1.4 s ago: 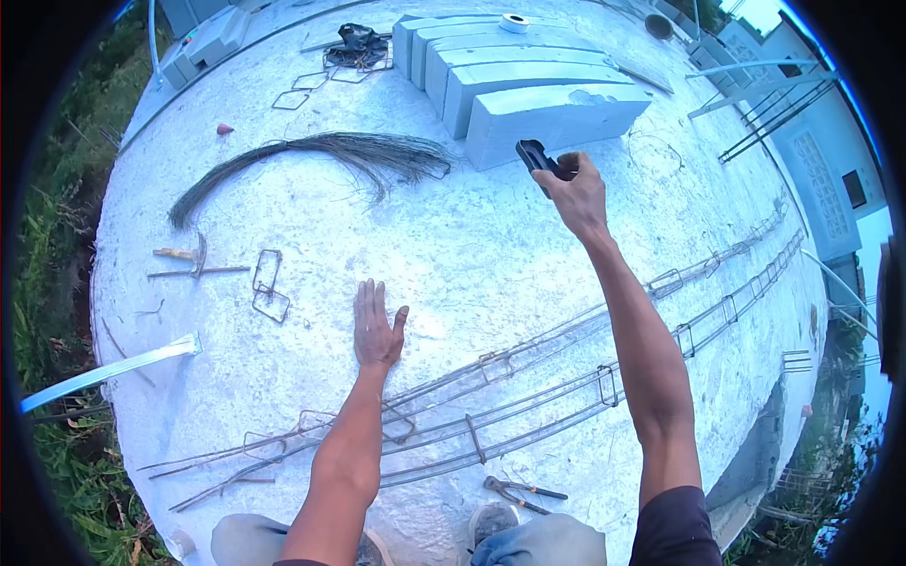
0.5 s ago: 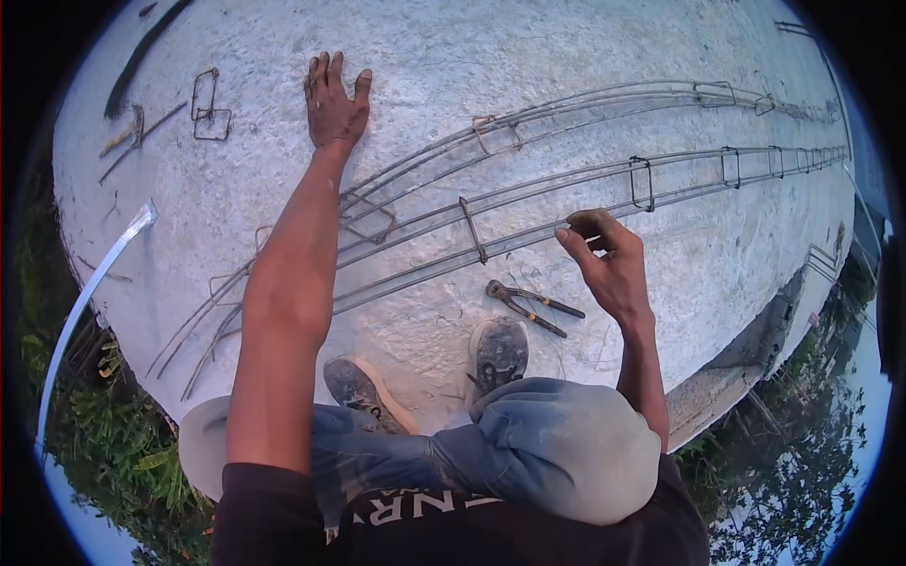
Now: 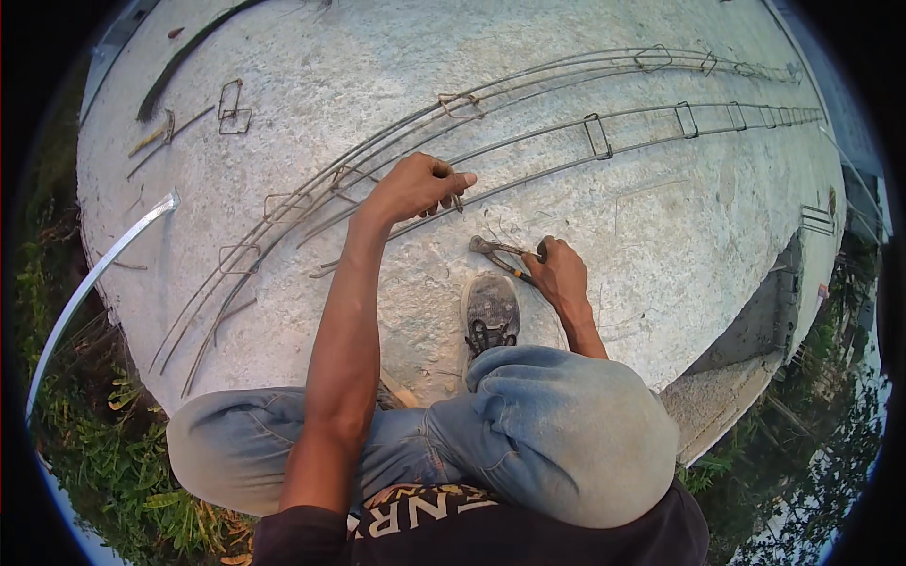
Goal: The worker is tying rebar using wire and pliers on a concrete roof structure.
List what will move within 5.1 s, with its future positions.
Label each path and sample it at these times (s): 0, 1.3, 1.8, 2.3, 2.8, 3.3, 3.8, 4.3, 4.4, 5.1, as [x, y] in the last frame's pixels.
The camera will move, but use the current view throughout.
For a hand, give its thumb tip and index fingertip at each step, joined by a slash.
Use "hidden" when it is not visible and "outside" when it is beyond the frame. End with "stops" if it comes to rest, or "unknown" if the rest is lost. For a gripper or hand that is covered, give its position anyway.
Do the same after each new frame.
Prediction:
thin piece of tie wire: hidden [588, 279] [587, 317] [569, 284] [589, 254] [578, 233] [534, 245] [543, 231] [549, 230] [547, 221]
left hand: [476, 177]/[451, 192] [556, 262]/[536, 276] [566, 284]/[575, 300] [580, 271]/[582, 283] [587, 260]/[588, 269] [578, 240]/[569, 230] [548, 211]/[544, 201] [540, 226]/[543, 221] [543, 224]/[545, 219] [546, 217]/[551, 206]
right hand: [528, 256]/[542, 248] [606, 284]/[611, 287] [586, 342]/[584, 347] [587, 320]/[592, 309] [596, 233]/[597, 230] [595, 217]/[591, 214] [545, 242]/[539, 242] [538, 240]/[532, 236] [545, 237]/[538, 234] [558, 216]/[541, 218]

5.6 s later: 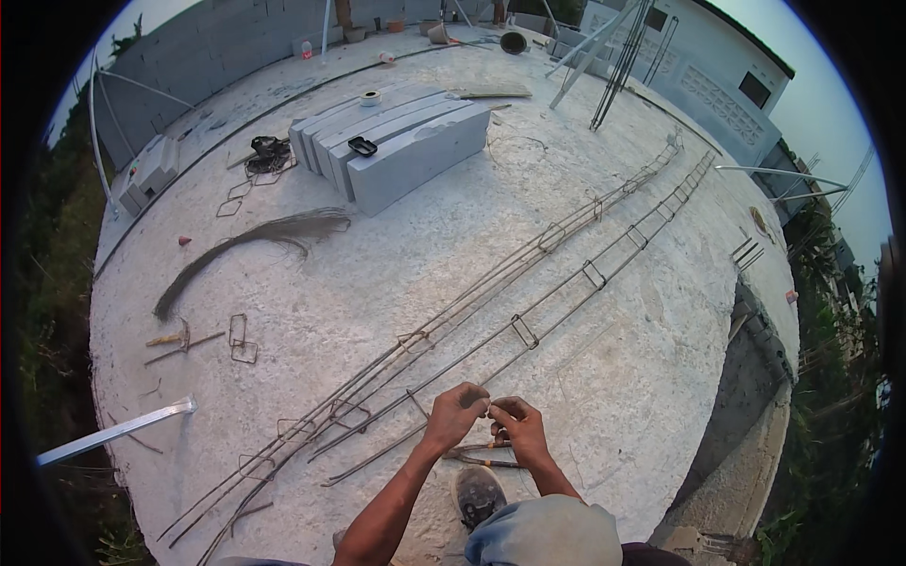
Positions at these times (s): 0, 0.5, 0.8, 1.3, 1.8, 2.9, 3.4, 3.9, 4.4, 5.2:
thin piece of tie wire: [490, 406] [483, 405] [486, 409] [497, 412] [488, 428] [448, 425] [432, 380] [432, 397] [415, 390] [413, 389]
left hand: [485, 402]/[486, 397] [480, 393]/[483, 399] [474, 402]/[479, 408] [488, 417]/[490, 414] [483, 423]/[484, 424] [357, 358]/[363, 358] [412, 366]/[414, 365] [411, 396]/[412, 386] [410, 396]/[402, 396] [408, 377]/[405, 378]
right hand: [492, 410]/[491, 408] [491, 410]/[489, 405] [493, 418]/[492, 413] [506, 418]/[504, 411] [497, 436]/[492, 427] [541, 464]/[542, 471] [449, 392]/[446, 388] [458, 402]/[454, 396] [425, 392]/[424, 390] [420, 396]/[420, 393]

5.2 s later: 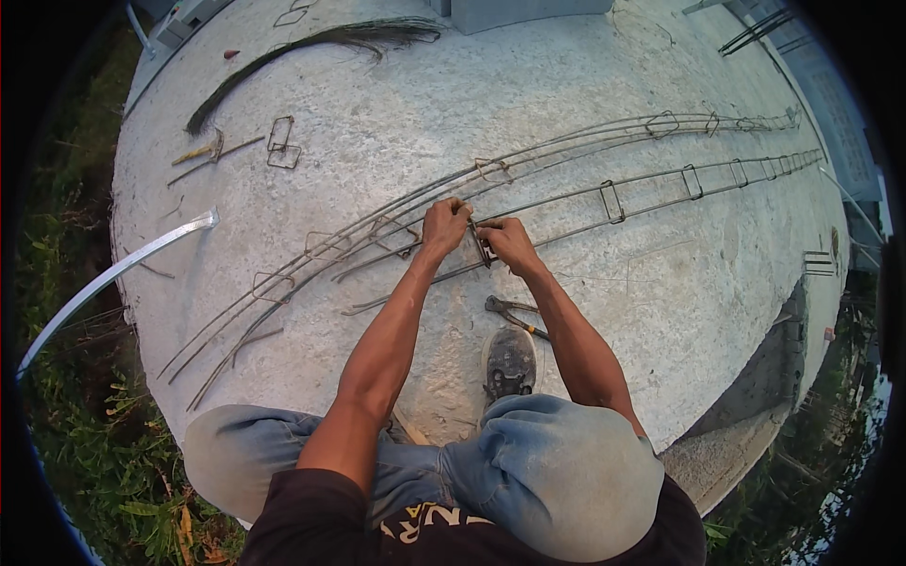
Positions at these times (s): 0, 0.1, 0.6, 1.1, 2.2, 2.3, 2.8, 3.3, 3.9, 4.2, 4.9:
pliers with black and orange handles: [517, 314] [517, 314] [517, 314] [517, 314] [517, 314] [517, 314] [517, 314] [517, 314] [528, 314] [529, 312] [529, 204]
left hand: [471, 207]/[466, 208] [473, 207]/[469, 208] [479, 208]/[473, 208] [490, 201]/[476, 223] [471, 223]/[479, 216] [474, 222]/[478, 215] [479, 223]/[479, 218] [480, 225]/[480, 220] [489, 229]/[481, 220] stops
right hand: [480, 232]/[478, 229] [480, 232]/[479, 229] [482, 235]/[483, 228] [484, 236]/[485, 230] [479, 222]/[484, 218] [479, 219]/[484, 217] [501, 217]/[503, 210] [502, 227]/[504, 222] [548, 345]/[547, 312] [548, 333]/[552, 316] [550, 209]/[537, 183]

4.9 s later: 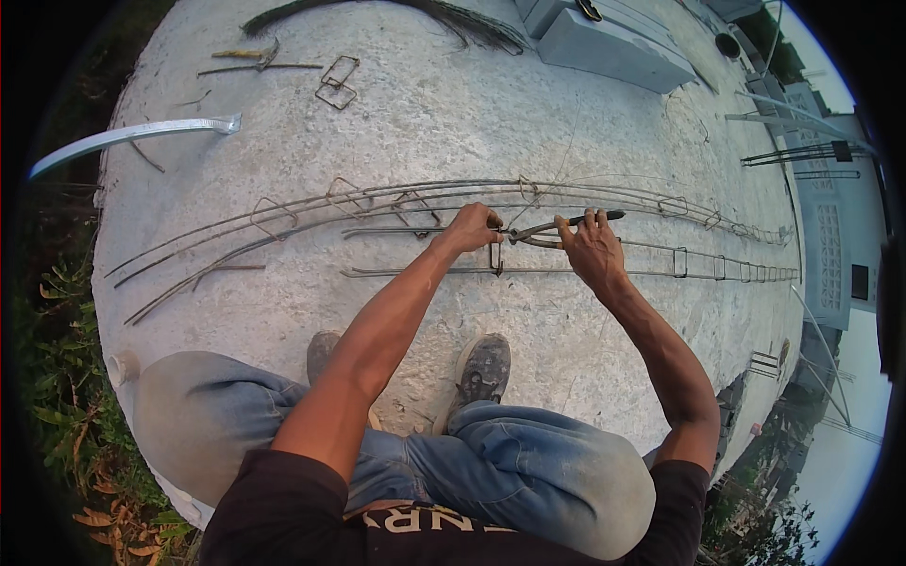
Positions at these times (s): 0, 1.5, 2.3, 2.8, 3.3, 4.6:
pliers with black and orange handles: [555, 231] [543, 270] [554, 247] [557, 236] [559, 236] [558, 247]
left hand: [500, 240]/[498, 224] [520, 255]/[530, 242] [559, 250]/[557, 222] [558, 242]/[560, 231] [579, 243]/[572, 226] [556, 260]/[560, 247]
right hand: [566, 241]/[563, 215] [543, 285]/[556, 284] [577, 265]/[584, 269] [586, 240]/[585, 222] [585, 249]/[591, 238] [564, 270]/[583, 269]

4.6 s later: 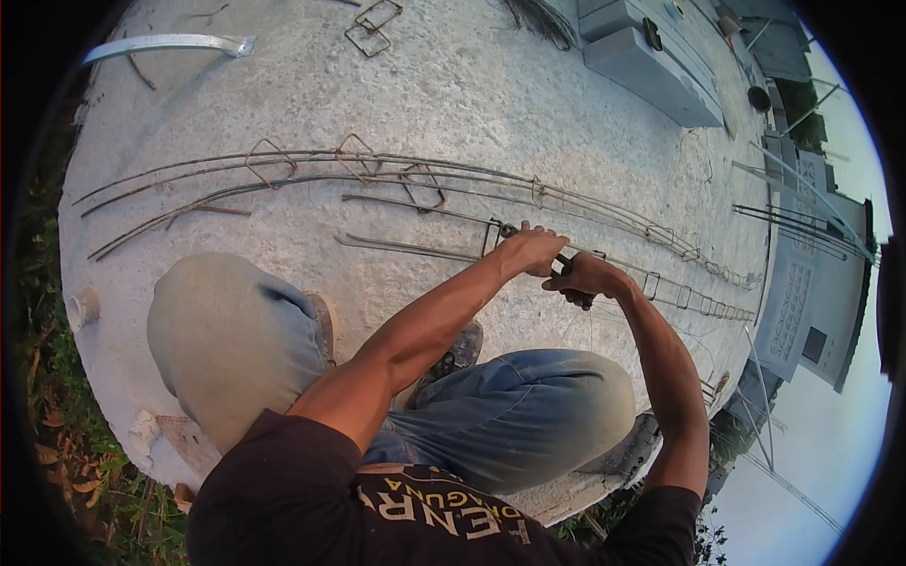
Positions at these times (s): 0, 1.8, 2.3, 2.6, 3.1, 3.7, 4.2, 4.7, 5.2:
pliers with black and orange handles: [558, 259] [509, 401] hidden hidden hidden hidden hidden hidden hidden
left hand: [549, 266]/[555, 254] [500, 355]/[491, 342] unknown
right hand: [555, 278]/[572, 281] [514, 494]/[505, 482] unknown

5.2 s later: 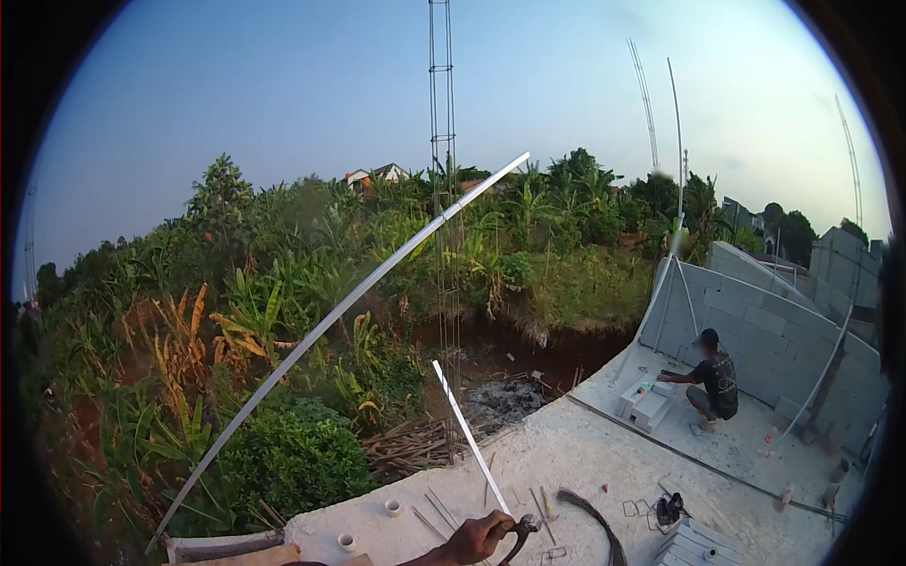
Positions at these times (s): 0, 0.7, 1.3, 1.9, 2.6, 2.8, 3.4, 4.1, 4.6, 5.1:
pliers with black and orange handles: [520, 541] outside outside outside outside outside outside hidden hidden hidden
thin piece of tie wire: hidden hidden outside outside [574, 526] [581, 513] [579, 541] outside hidden hidden
left hand: [507, 526]/[509, 520] [512, 541]/[516, 534] outside outside [561, 531]/[568, 542] [568, 523]/[574, 532] [600, 502]/[606, 505] [686, 565]/outside outside unknown

